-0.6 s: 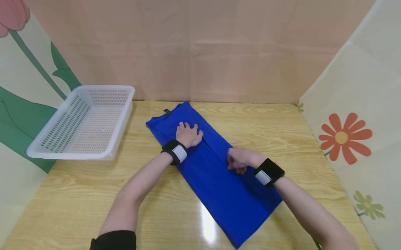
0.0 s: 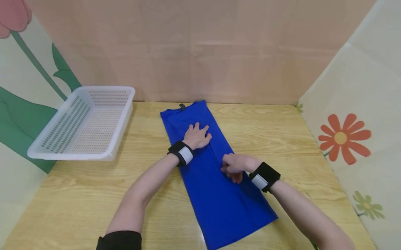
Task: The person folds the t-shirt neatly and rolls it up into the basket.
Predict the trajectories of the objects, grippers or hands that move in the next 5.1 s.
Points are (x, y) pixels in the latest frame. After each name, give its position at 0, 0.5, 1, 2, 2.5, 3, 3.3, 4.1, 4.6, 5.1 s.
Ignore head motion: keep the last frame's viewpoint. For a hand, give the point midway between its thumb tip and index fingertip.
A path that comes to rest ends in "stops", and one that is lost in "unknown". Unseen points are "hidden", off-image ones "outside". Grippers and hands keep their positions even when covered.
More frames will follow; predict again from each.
left hand: (219, 129) (226, 129) (229, 130) (212, 183) (199, 235) (193, 235) (195, 230) (199, 226) (198, 225) (203, 226)
right hand: (235, 174) (230, 180) (230, 184) (245, 203) (248, 233) (252, 243) (253, 240) (249, 229) (251, 222) (244, 230)

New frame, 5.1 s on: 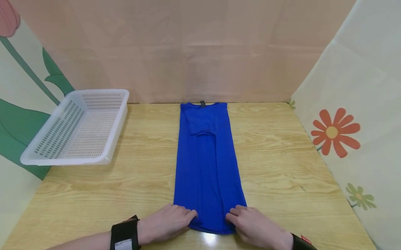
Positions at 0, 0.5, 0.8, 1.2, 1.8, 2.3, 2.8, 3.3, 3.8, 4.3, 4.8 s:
blue t-shirt: (207, 169) (208, 166) (208, 166) (207, 165) (207, 165) (207, 164) (207, 161) stops
left hand: (202, 224) (202, 215) (205, 216) (200, 219) (205, 211) (203, 215) (208, 212) (205, 205) (205, 203) (209, 210) (208, 201)
right hand: (241, 227) (239, 225) (236, 214) (235, 211) (234, 212) (234, 219) (234, 213) (235, 210) (235, 205) (235, 213) (234, 205)

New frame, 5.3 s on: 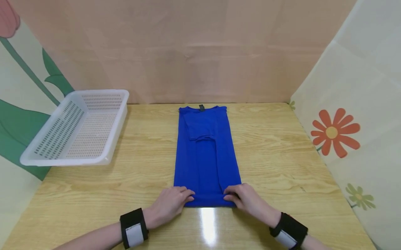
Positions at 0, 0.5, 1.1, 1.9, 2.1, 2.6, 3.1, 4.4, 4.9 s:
blue t-shirt: (206, 158) (205, 158) (205, 157) (205, 152) (205, 151) (206, 151) (205, 149) (205, 146) (204, 144)
left hand: (204, 198) (202, 196) (207, 202) (203, 187) (202, 186) (206, 191) (203, 184) (205, 178) (205, 170)
right hand: (235, 197) (233, 199) (234, 196) (233, 194) (235, 191) (234, 184) (237, 180) (232, 175) (230, 176)

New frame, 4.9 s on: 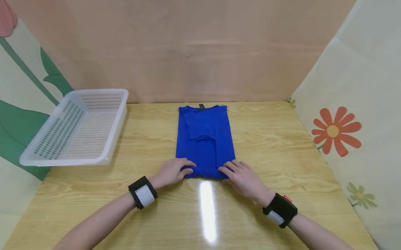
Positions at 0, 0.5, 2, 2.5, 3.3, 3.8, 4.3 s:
blue t-shirt: (205, 144) (205, 142) (205, 137) (204, 135) (205, 132) (204, 131) (206, 129)
left hand: (205, 170) (206, 171) (205, 161) (204, 153) (206, 151) (205, 145) (208, 145)
right hand: (231, 176) (232, 168) (230, 158) (226, 158) (226, 146) (225, 149) (225, 142)

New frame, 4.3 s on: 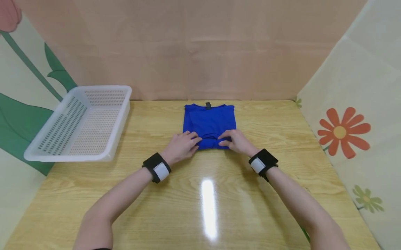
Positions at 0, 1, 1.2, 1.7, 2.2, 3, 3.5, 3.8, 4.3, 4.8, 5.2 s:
blue t-shirt: (209, 128) (208, 126) (208, 125) (208, 122) (208, 121) (208, 118) stops
left hand: (211, 144) (209, 136) (211, 138) (211, 132) (209, 127) (209, 122) (209, 117) (212, 120) (210, 113) stops
right hand: (229, 142) (229, 140) (230, 136) (229, 129) (227, 129) (228, 120) (226, 122) (226, 117) (224, 113) (226, 114) (227, 109)

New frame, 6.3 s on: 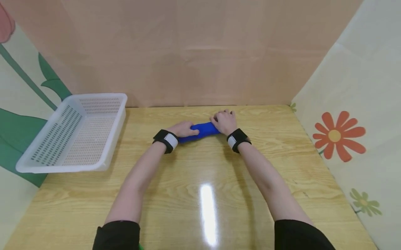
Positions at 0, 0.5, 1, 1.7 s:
blue t-shirt: (202, 131) (199, 132) (196, 131) (158, 125)
left hand: (207, 130) (207, 131) (205, 125) (172, 115)
right hand: (223, 119) (229, 114) (220, 109) (183, 101)

